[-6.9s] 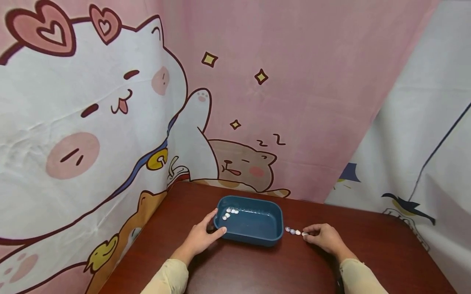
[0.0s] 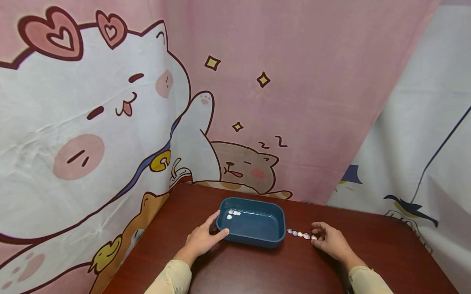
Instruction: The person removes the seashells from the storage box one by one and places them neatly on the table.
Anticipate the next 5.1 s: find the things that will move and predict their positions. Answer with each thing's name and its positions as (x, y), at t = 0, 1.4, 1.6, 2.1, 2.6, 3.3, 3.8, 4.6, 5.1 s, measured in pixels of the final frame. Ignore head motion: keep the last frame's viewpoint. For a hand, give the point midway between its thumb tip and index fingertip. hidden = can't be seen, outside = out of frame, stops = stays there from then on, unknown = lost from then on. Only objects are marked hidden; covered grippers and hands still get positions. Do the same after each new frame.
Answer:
right hand: (317, 235) (315, 221) (289, 206) (233, 221) (228, 225) (232, 220) unknown

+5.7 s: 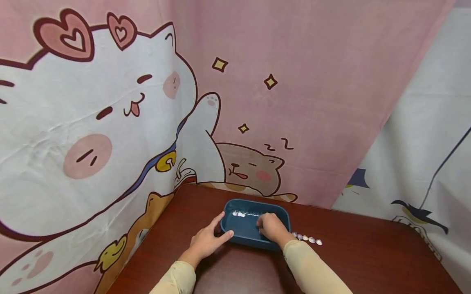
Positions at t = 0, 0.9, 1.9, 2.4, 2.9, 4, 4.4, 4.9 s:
small white seashell: hidden (261, 230) hidden hidden hidden (283, 210) (322, 216) (328, 238)
right hand: (264, 229) (264, 230) (265, 231) (264, 231) (264, 227) (288, 207) (326, 213) (334, 233)

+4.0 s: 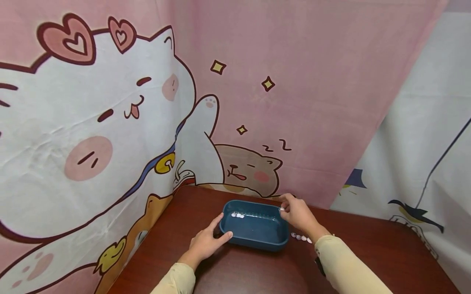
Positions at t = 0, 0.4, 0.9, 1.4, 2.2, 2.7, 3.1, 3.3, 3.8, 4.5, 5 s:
small white seashell: (282, 210) (320, 216) (327, 237) (327, 243) stops
small white seashell: (233, 215) (233, 215) (233, 215) (233, 215) (233, 215) (233, 215) (233, 215) (233, 215) (233, 215) (233, 215) (242, 221)
small white seashell: (241, 216) (241, 216) (241, 216) (241, 216) (241, 216) (241, 216) (241, 216) (241, 216) (246, 221) (252, 229) hidden
right hand: (286, 207) (324, 213) (332, 233) (330, 239) (328, 240) (328, 236) (307, 211) (275, 209) (238, 217) (256, 229) (246, 229)

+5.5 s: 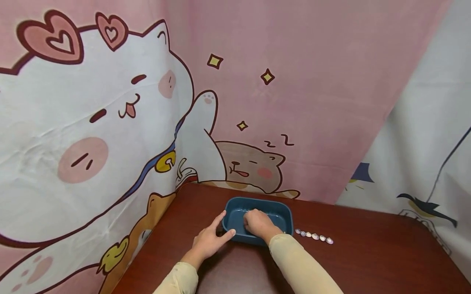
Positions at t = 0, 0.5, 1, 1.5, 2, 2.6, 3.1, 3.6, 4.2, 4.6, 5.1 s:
small white seashell: hidden hidden hidden hidden hidden (280, 213) (343, 240) (337, 242) stops
right hand: (253, 228) (250, 230) (253, 226) (252, 226) (254, 222) (287, 212) (347, 234) (342, 239) (341, 239) (341, 239) (338, 233)

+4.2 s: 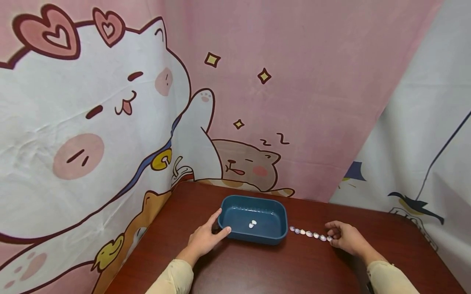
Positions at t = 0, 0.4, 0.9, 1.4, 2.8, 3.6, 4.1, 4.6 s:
small white seashell: (254, 222) (254, 222) (254, 222) (254, 222) hidden hidden (268, 211) (338, 225)
right hand: (334, 236) (334, 236) (331, 230) (265, 219) (261, 221) (261, 221) (273, 210) (339, 224)

